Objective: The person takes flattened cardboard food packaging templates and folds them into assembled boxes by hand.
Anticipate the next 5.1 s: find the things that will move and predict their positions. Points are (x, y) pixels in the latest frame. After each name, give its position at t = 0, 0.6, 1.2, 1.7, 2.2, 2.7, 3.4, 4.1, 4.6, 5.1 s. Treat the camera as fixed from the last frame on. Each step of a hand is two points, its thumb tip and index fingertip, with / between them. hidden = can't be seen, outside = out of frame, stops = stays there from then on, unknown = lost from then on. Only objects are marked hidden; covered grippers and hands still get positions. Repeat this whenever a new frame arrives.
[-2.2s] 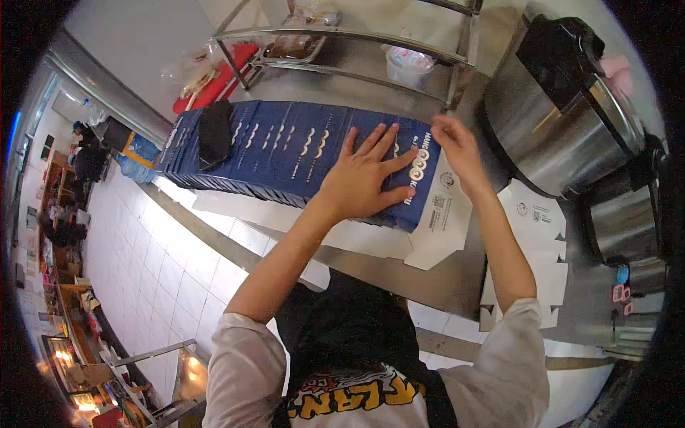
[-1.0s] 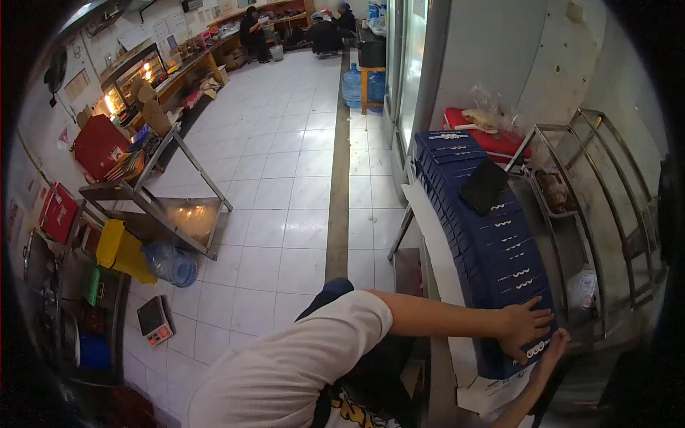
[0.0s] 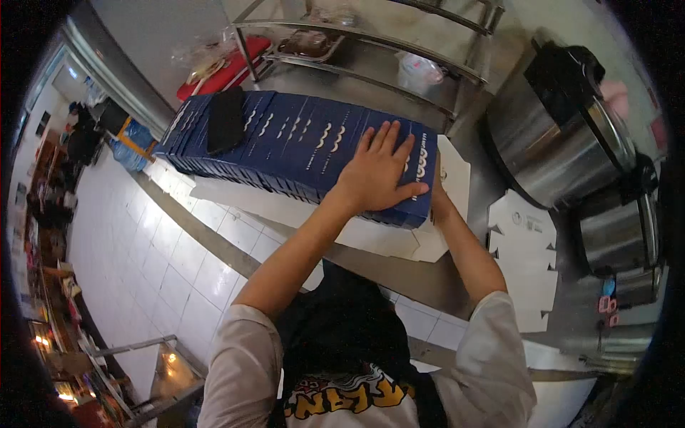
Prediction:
navy and white cardboard food box: (424, 180) (423, 183) (424, 185) (419, 191) (412, 196) stops
navy and white cardboard food box: (524, 257) (524, 257) (524, 257) (524, 257) (524, 257) (524, 257) (524, 257) (526, 265) (511, 261) (483, 254)
left hand: (424, 187)/(409, 134) (416, 174)/(409, 137) (415, 172)/(409, 137) (414, 180)/(409, 140) unknown
right hand: (422, 145)/(408, 139) (432, 138)/(420, 141) (432, 206)/(420, 192) (430, 211)/(408, 195) (412, 230)/(384, 214) (410, 209)/(392, 206) (460, 281)/(473, 229) (498, 302)/(506, 297) unknown

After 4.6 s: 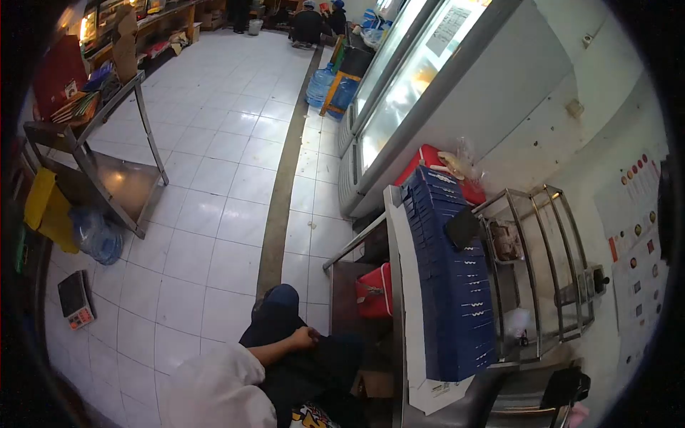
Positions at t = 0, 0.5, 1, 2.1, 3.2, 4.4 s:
navy and white cardboard food box: outside (467, 426) (491, 388) (300, 344) (323, 326) (333, 332)

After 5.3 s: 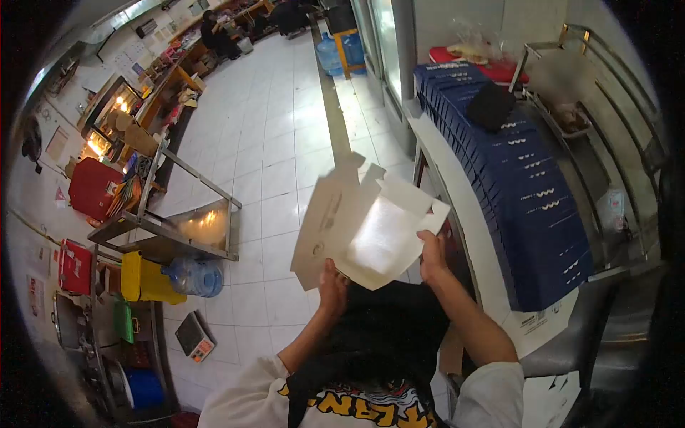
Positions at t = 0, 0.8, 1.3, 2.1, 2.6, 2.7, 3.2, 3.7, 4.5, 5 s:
navy and white cardboard food box: (369, 227) (335, 250) (311, 267) (313, 267) (332, 253) (349, 260) (343, 293) (314, 253) (562, 312) (560, 311)
left hand: (331, 261)/(347, 259) (356, 252)/(360, 248) (347, 257)/(353, 256) (354, 270)/(359, 268) (342, 275)/(345, 282) (342, 290)/(343, 291) (344, 308)/(346, 309) (285, 258)/(305, 247) (562, 299)/(581, 282) (562, 306)/(586, 281)
right hand: (419, 230)/(422, 214) (360, 283)/(370, 240) (364, 275)/(356, 268) (358, 279)/(354, 263) (379, 259)/(371, 257) (381, 260)/(375, 256) (356, 295)/(355, 286) (349, 279)/(347, 268) (566, 311)/(569, 302) (573, 307)/(576, 300)

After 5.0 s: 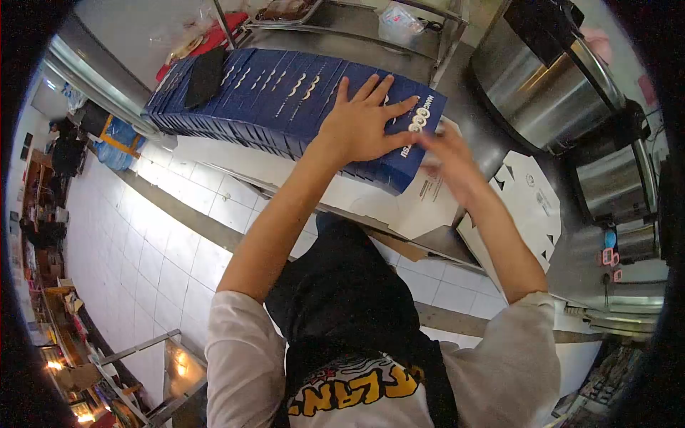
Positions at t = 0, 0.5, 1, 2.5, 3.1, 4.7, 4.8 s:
navy and white cardboard food box: (417, 144) (416, 139) (407, 138) (408, 138) (406, 136) (411, 140) (411, 140)
navy and white cardboard food box: (524, 214) (524, 214) (524, 214) (524, 214) (524, 214) (470, 203) (413, 217)
left hand: (412, 140)/(413, 98) (414, 141)/(401, 83) (418, 143)/(403, 85) (404, 119)/(396, 84) (396, 113)/(396, 85) (332, 240)/(163, 126) (259, 359)/(48, 282)
right hand: (425, 128)/(425, 120) (419, 90)/(420, 89) (422, 91)/(419, 88) (432, 132)/(422, 125) (409, 180)/(386, 178) (639, 255)/(637, 227) unknown

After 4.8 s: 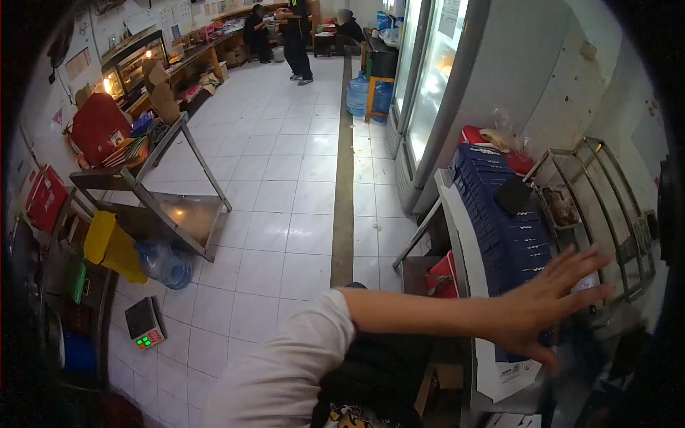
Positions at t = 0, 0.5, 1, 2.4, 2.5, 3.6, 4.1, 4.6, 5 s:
navy and white cardboard food box: (573, 358) (380, 299) (378, 327) (394, 299) (386, 297) (395, 307) (399, 303) (399, 270) (408, 279)
left hand: (561, 349)/(599, 286) (365, 297)/(368, 303) (386, 322)/(387, 322) (372, 300)/(374, 278) (368, 297)/(368, 276) (380, 311)/(385, 292) (385, 306)/(389, 297) (365, 292)/(358, 283) (370, 309)/(380, 316)

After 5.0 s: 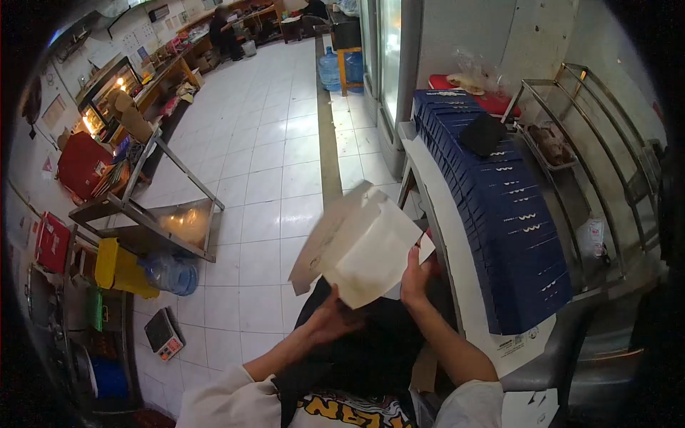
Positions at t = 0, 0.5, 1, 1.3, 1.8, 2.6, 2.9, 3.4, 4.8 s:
navy and white cardboard food box: (362, 246) (339, 285) (317, 282) (315, 281) (312, 282) (311, 285) (335, 249) (333, 286) (348, 244)
left hand: (331, 283)/(349, 289) (346, 269)/(349, 270) (335, 269)/(337, 275) (325, 265)/(331, 263) (335, 270)/(339, 268) (339, 274)/(344, 271) (343, 292)/(342, 286) (333, 306)/(331, 312) (313, 277)/(311, 264)
right hand: (412, 249)/(410, 240) (384, 264)/(376, 249) (364, 283)/(366, 250) (359, 287)/(353, 268) (355, 290)/(349, 275) (353, 292)/(346, 276) (371, 275)/(366, 258) (347, 300)/(344, 288) (360, 286)/(361, 275)

